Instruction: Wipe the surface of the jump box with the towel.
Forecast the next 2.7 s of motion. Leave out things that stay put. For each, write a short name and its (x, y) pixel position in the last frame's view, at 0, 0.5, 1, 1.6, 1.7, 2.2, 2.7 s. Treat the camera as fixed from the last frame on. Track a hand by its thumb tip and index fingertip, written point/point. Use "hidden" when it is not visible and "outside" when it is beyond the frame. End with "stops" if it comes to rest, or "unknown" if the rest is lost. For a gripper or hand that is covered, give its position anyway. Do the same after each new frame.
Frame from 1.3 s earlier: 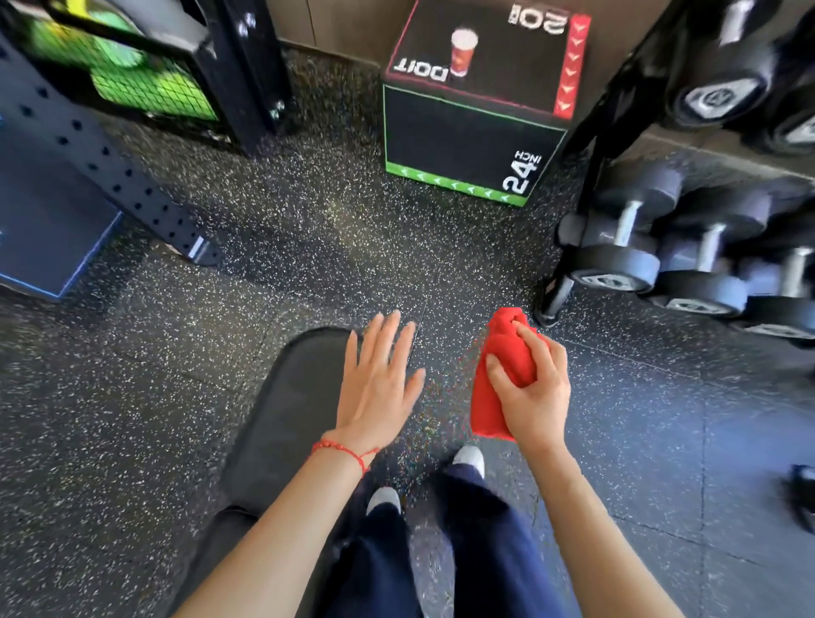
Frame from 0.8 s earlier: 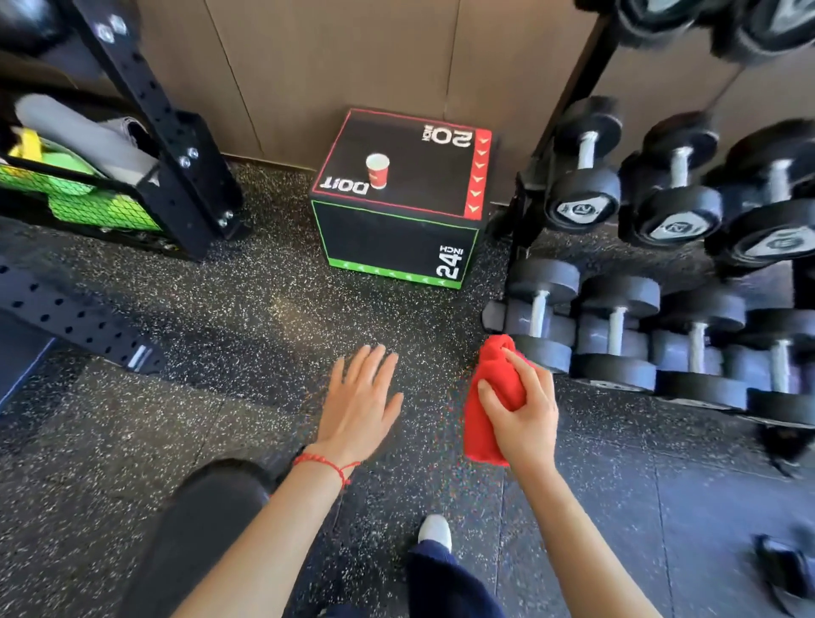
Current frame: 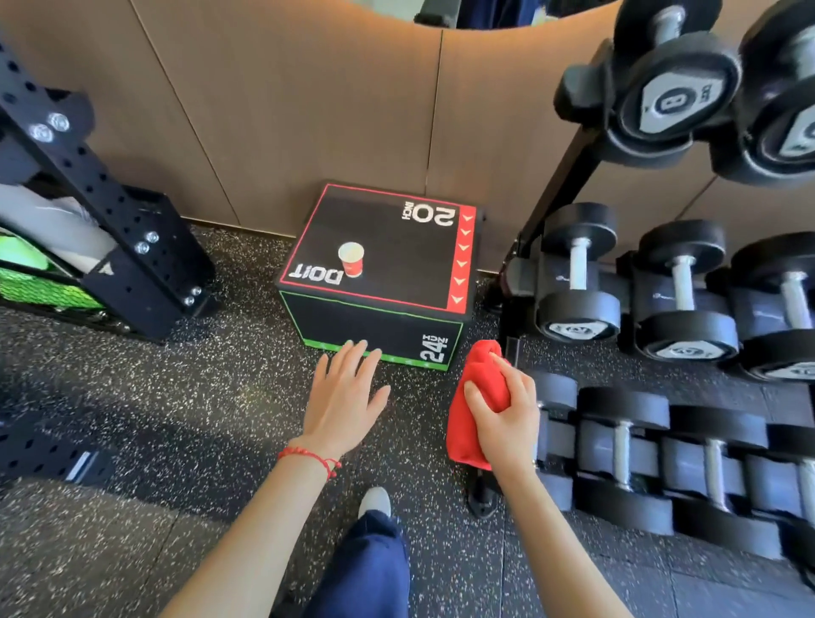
red folded towel: (478, 404) (455, 273) (453, 225) (434, 246) (430, 252) (425, 265) (426, 266)
left hand: (381, 388)/(372, 355) (383, 280)/(377, 255) (396, 232)/(389, 216) (397, 251)/(393, 245) (399, 253)/(395, 253) (397, 269)/(393, 269) (399, 269)/(395, 267)
right hand: (467, 383)/(488, 353) (447, 260)/(463, 242) (445, 217)/(455, 202) (428, 242)/(436, 231) (424, 249)/(432, 239) (419, 264)/(427, 253) (421, 260)/(429, 257)

